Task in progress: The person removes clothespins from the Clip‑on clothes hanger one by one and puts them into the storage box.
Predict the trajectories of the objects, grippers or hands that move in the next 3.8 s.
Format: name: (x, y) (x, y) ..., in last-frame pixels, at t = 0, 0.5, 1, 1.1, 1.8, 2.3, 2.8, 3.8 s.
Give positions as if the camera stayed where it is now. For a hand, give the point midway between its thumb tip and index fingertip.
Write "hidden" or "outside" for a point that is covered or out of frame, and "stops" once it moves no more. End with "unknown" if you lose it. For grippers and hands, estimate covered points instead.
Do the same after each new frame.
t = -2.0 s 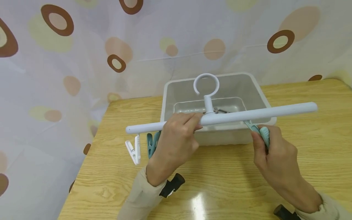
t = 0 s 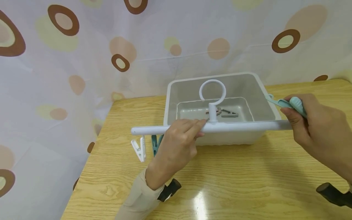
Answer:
white clip-on clothes hanger: (213, 126) (214, 130) (212, 134) (212, 134) (212, 135) (214, 136) (214, 136) hidden
mint green clothespin: (291, 105) (291, 94) (274, 88) (270, 86) (255, 77) (254, 77) (252, 78) hidden
left hand: (206, 125) (206, 128) (205, 131) stops
right hand: (288, 107) (288, 99) (270, 92) (267, 91) (254, 83) stops

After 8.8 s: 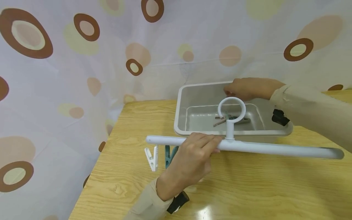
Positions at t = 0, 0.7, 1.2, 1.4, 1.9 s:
white clip-on clothes hanger: (230, 145) (230, 134) (234, 130) (233, 129) hidden
white clothespin: (152, 159) (153, 151) (156, 143) (155, 141) hidden
dark teal clothespin: (169, 156) (170, 148) (173, 142) (172, 140) hidden
left hand: (219, 141) (222, 132) (225, 128) (225, 127) unknown
right hand: (230, 100) (244, 90) (250, 99) (256, 100) unknown

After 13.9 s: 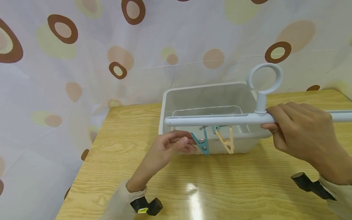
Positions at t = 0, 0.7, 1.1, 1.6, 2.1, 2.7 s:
dark teal clothespin: (202, 143) (199, 140) (190, 133) (190, 131) (191, 131) (191, 143)
left hand: (195, 138) (211, 135) (200, 137) (192, 129) (193, 130) (190, 143)
right hand: (269, 116) (268, 118) (266, 121) (267, 125) (273, 122) (268, 121)

